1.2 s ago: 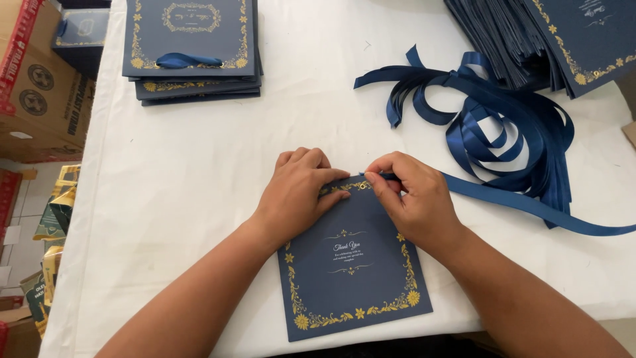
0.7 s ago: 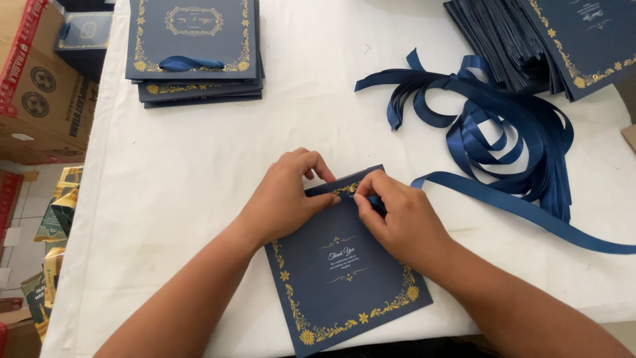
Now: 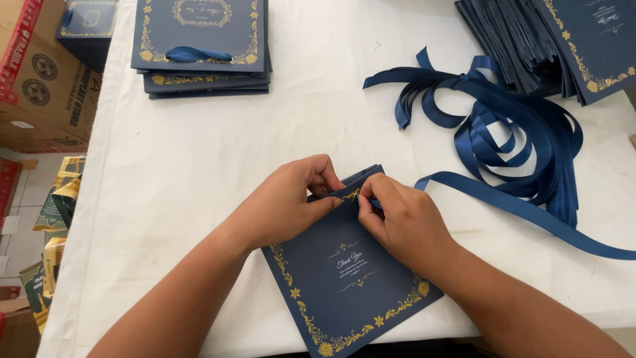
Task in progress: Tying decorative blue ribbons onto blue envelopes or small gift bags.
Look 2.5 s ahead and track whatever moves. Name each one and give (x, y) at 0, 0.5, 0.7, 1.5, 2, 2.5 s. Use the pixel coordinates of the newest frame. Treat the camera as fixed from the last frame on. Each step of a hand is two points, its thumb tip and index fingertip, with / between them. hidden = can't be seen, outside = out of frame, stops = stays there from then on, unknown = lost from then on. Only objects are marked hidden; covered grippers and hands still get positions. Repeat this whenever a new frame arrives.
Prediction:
navy gift bag with gold floral border: (350, 263) (348, 272) (350, 270) (345, 259) (337, 263) (318, 262)
blue satin ribbon strip: (502, 200) (504, 203) (503, 203) (379, 192) (323, 121) (231, 126)
left hand: (333, 204)/(336, 196) (338, 197)/(338, 200) (337, 199)/(351, 185) (304, 149)/(311, 118) (317, 131)/(313, 132) (184, 82)/(201, 76)
right hand: (360, 195)/(367, 200) (360, 203)/(366, 206) (361, 206)/(368, 210) (389, 203)/(366, 157) (394, 162)/(396, 147) (298, 212)/(291, 164)

